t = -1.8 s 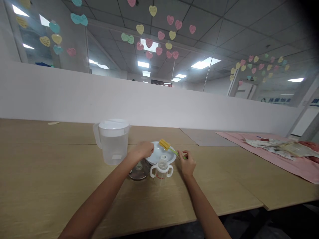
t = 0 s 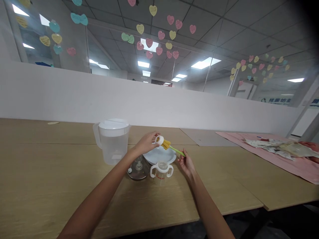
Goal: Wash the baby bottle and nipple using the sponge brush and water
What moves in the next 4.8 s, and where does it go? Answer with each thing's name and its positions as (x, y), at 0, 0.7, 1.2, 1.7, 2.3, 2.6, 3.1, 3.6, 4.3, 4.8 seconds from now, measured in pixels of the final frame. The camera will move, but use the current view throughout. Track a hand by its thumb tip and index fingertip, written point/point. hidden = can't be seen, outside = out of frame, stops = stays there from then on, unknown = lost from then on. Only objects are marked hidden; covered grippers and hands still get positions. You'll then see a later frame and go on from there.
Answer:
yellow sponge brush with green handle: (170, 147) (171, 151) (171, 154) (170, 152) (169, 150) (169, 149) (172, 148) (173, 148) (176, 147) (178, 143)
white bottle collar ring: (159, 140) (167, 144) (163, 150) (165, 147) (162, 144) (161, 144) (162, 140) (157, 139) (162, 144) (163, 145)
left hand: (159, 144)/(161, 136) (167, 150)/(170, 139) (167, 145)/(157, 154) (161, 151)/(168, 146) (163, 147)/(161, 142) (161, 149)/(163, 142) (163, 142)/(162, 137) (157, 142)/(161, 131) (162, 150)/(164, 128) (163, 150)/(165, 128)

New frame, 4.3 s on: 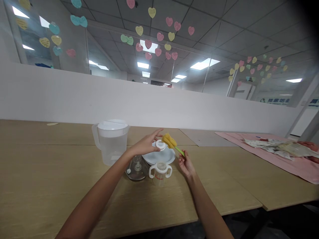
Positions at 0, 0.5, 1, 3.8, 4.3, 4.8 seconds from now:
yellow sponge brush with green handle: (175, 147) (178, 143) (177, 151) hidden (175, 148) (183, 147)
white bottle collar ring: (160, 145) (162, 145) (161, 138) (139, 167) stops
clear baby bottle with white handles: (160, 173) (160, 173) (160, 173) (160, 173) (161, 172) (161, 146)
left hand: (161, 150)/(163, 129) (162, 150)/(163, 128) (162, 143)/(160, 128) (159, 156)/(156, 151) (165, 178)/(168, 160) (163, 153)/(165, 141)

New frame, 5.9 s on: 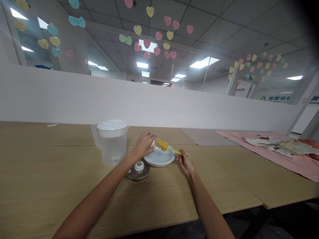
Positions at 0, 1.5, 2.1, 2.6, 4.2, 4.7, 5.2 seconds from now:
yellow sponge brush with green handle: hidden (167, 156) (187, 146) hidden (179, 151) stops
clear baby bottle with white handles: (151, 143) (157, 155) (148, 144) (159, 143) (166, 174) stops
left hand: (153, 147)/(158, 138) (160, 157)/(164, 151) (153, 147)/(160, 145) (163, 149)/(162, 134) (146, 149)/(145, 151) unknown

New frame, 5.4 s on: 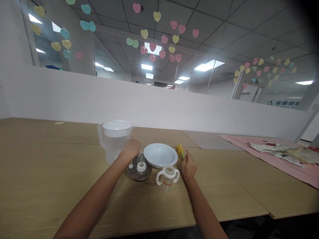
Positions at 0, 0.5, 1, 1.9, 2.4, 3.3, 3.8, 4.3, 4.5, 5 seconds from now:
clear nipple with weighted straw: (132, 158) (155, 142) (159, 153) (164, 154) (165, 154) (165, 151) (165, 149) (172, 158) (173, 155) (163, 140)
left hand: (135, 152)/(137, 152) (154, 142)/(154, 146) (159, 150)/(159, 155) (161, 153)/(161, 155) (164, 153)/(164, 154) (165, 151)/(166, 151) (162, 149)/(163, 150) (169, 157)/(169, 158) (168, 155)/(171, 156) (162, 140)/(163, 141)
right hand: (187, 157)/(187, 150) (188, 154)/(186, 154) (201, 154)/(191, 159) (189, 150)/(184, 159) (186, 150)/(183, 158) (188, 150)/(185, 153) (181, 152)/(178, 158) (176, 154)/(175, 161) (180, 152)/(179, 159) (195, 152)/(194, 159)

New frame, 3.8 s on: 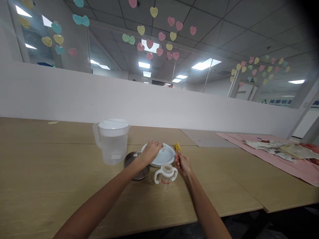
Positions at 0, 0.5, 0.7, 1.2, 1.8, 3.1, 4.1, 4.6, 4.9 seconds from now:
clear nipple with weighted straw: (163, 148) (170, 157) (171, 153) (161, 139) (158, 149) (160, 137) (171, 154) (169, 169) (169, 169)
left hand: (160, 148)/(161, 149) (167, 156)/(167, 157) (166, 154)/(169, 155) (160, 139)/(160, 140) (156, 149)/(159, 151) (162, 137)/(163, 135) (170, 157)/(174, 155) (153, 156)/(156, 158) (140, 164)/(142, 161)
right hand: (179, 150)/(175, 156) (174, 153)/(173, 160) (178, 150)/(177, 158) (193, 150)/(192, 157) (190, 153)/(189, 157) (183, 157)/(184, 158) (183, 161)/(183, 160) stops

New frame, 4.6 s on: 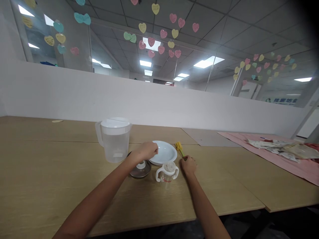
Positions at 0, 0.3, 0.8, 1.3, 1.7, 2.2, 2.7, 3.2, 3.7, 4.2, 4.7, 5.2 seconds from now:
white bottle collar ring: (141, 165) (141, 164) (147, 148) (172, 152) (173, 150) (171, 150) (173, 151) (173, 147) (175, 151) (176, 150) (180, 154) (178, 149)
left hand: (155, 155)/(158, 156) (142, 162)/(144, 159) (146, 145)/(149, 147) (171, 147)/(174, 149) (174, 149)/(176, 146) (171, 150)/(174, 150) (172, 151)/(177, 147) (172, 148)/(174, 142) (176, 151)/(176, 142) (177, 155)/(180, 146) (179, 161)/(183, 150) (179, 158)/(181, 145)
right hand: (184, 159)/(184, 159) (184, 159)/(184, 159) (186, 154)/(187, 153) (176, 154)/(174, 148) (177, 154)/(177, 154) (173, 155)/(173, 155) (176, 154)/(175, 153) (178, 156)/(177, 148) (176, 154)/(175, 152) (178, 155)/(176, 154) (178, 156)/(177, 154) (182, 152)/(184, 147)

